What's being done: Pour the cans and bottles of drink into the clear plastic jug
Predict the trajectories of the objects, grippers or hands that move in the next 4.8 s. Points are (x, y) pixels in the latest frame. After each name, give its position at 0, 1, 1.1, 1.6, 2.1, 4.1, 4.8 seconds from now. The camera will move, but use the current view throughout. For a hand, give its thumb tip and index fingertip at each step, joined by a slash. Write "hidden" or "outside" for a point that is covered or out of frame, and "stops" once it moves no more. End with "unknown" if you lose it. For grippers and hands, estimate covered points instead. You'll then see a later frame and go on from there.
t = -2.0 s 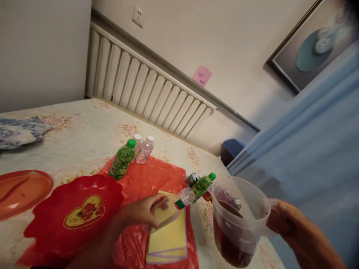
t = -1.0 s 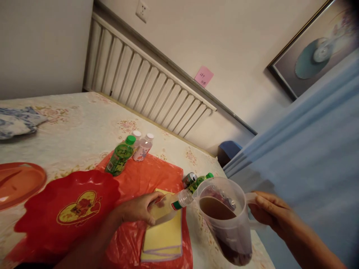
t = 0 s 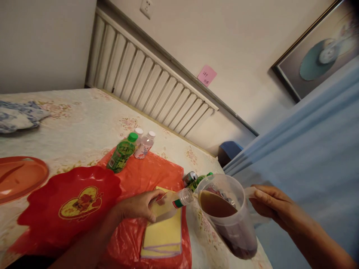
clear plastic jug: (228, 215) (228, 214) (228, 214) (228, 214) (228, 214) (160, 175) (152, 180)
clear bottle with green and red neck label: (168, 205) (169, 206) (169, 206) (169, 206) (169, 206) hidden (178, 240)
right hand: (252, 189)/(261, 207) (253, 188)/(263, 205) (253, 188)/(263, 206) (252, 188)/(263, 205) (251, 188)/(261, 204) (185, 173)/(185, 184) (178, 179)/(175, 186)

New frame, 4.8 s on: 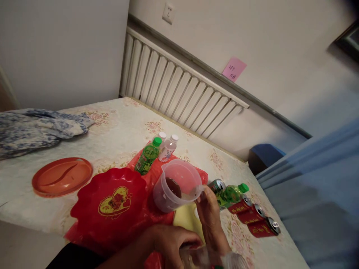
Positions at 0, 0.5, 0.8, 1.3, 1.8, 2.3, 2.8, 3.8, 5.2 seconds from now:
clear bottle with green and red neck label: (206, 261) (204, 265) (201, 258) (200, 245) (199, 243) (199, 244) stops
white bottle cap: (197, 213) (199, 212) (199, 213) (242, 240) (238, 231) (235, 230) stops
left hand: outside/(200, 257) outside/(202, 255) outside/(203, 248) outside/(201, 241) (188, 266)/(201, 239) stops
right hand: (205, 188)/(201, 196) (199, 216)/(202, 203) (198, 217)/(198, 209) (230, 230)/(225, 213) (235, 241)/(231, 217) (239, 238)/(230, 219) (237, 238)/(230, 219) (240, 235)/(230, 218) (239, 239)/(231, 209)

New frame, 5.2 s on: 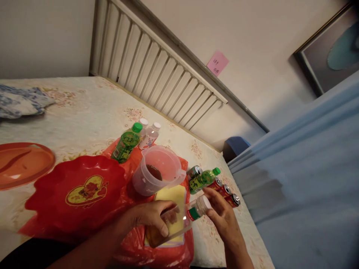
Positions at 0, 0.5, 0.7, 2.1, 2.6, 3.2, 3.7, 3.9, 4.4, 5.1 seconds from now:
clear bottle with green and red neck label: (176, 222) (178, 221) (178, 223) (212, 192) (211, 192) stops
white bottle cap: (205, 203) (206, 204) (207, 206) (230, 187) (228, 184) (227, 180) stops
left hand: (166, 239)/(178, 217) (168, 239)/(179, 216) (167, 240)/(182, 215) (173, 221)/(180, 211) stops
right hand: (209, 209)/(204, 188) (185, 233)/(184, 207) (181, 240)/(184, 202) (213, 194)/(216, 191) (205, 200)/(206, 198) (203, 201)/(203, 200) (203, 198)/(204, 198) stops

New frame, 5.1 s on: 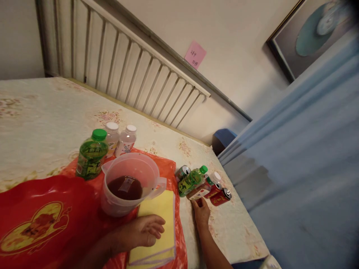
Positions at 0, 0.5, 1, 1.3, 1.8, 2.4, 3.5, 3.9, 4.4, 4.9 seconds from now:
left hand: (155, 241)/(165, 225) (156, 240)/(164, 225) (156, 240)/(164, 228) (157, 240)/(163, 229) (156, 239)/(162, 230) (156, 241)/(163, 231) (157, 240)/(162, 231) (156, 241)/(162, 231) (155, 251)/(161, 235) (157, 247)/(164, 233)
right hand: (193, 199)/(195, 201) (193, 199)/(195, 200) (193, 199)/(195, 201) (193, 198)/(195, 201) (193, 198)/(195, 201) (193, 199)/(195, 200) (194, 199)/(195, 200) (193, 199)/(195, 200) (196, 208)/(198, 206) (146, 147)/(145, 141)

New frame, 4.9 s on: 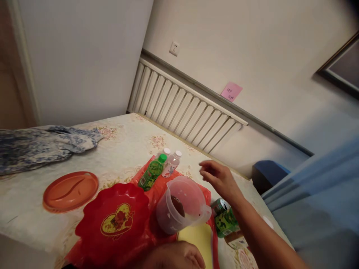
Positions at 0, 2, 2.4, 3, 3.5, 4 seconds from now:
green tea bottle: (152, 173) hidden outside outside outside outside
green bottle cap: (163, 158) (244, 251) (247, 234) (204, 226) (203, 229) (203, 229)
right hand: (200, 172)/(198, 167) (236, 250)/(233, 249) (241, 234)/(236, 232) (201, 231)/(198, 223) (215, 211)/(207, 208) (211, 212)/(204, 220)

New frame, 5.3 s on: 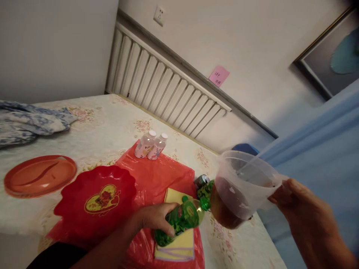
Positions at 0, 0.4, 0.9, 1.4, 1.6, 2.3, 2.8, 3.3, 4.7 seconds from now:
clear plastic jug: (240, 188) (248, 222) (243, 228) (242, 222) (242, 220) (243, 218) stops
green tea bottle: (179, 220) (177, 212) stops
left hand: (172, 241)/(182, 218) (169, 229)/(183, 206) stops
right hand: (287, 180)/(291, 199) (291, 205)/(293, 226) (279, 209)/(281, 228) (275, 200)/(276, 217) (273, 197)/(273, 214) (269, 193)/(278, 210) (271, 193)/(278, 211) (272, 192)/(280, 210) (271, 191)/(273, 208)

